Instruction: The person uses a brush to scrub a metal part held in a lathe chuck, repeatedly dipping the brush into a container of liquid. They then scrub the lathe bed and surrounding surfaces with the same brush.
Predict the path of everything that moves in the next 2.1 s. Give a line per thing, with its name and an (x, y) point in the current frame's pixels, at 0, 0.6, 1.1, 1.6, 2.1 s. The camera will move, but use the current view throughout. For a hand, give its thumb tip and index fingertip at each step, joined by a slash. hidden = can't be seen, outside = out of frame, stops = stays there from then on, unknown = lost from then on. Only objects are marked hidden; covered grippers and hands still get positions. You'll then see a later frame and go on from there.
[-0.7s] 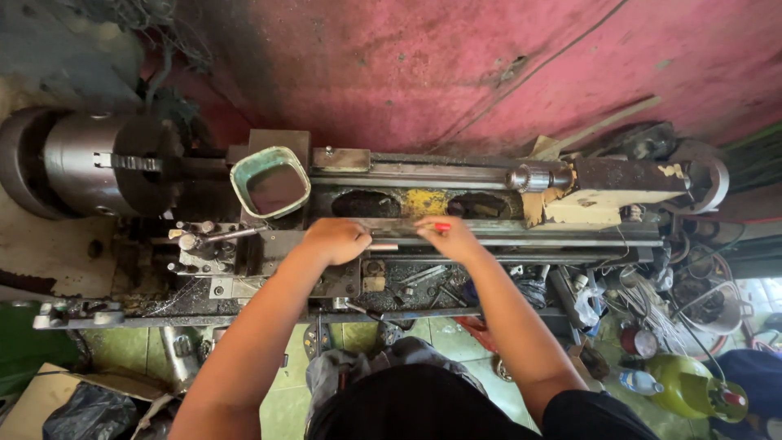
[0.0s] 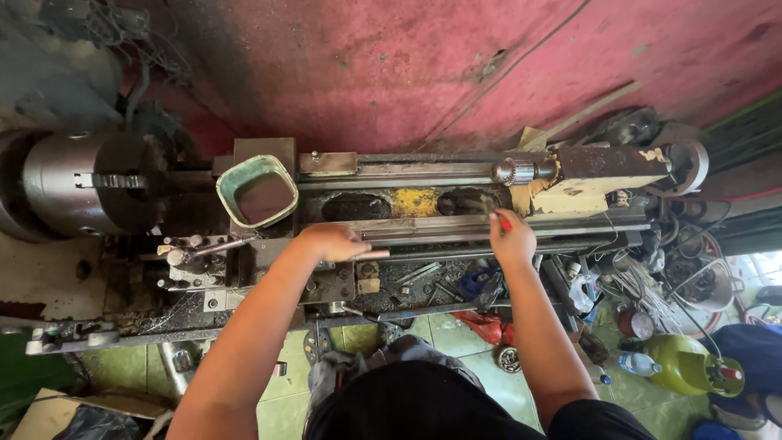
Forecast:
small red-handled brush: (499, 215) (410, 244) (392, 240) (350, 209) (386, 212)
left hand: (368, 255)/(354, 258) (365, 252)/(354, 246) (362, 247)/(354, 245) (358, 240)/(348, 238) (364, 247)/(346, 240)
right hand: (491, 215)/(496, 210) (405, 251)/(402, 239) (392, 254)/(385, 240) (342, 215)/(342, 210) (388, 218)/(382, 212)

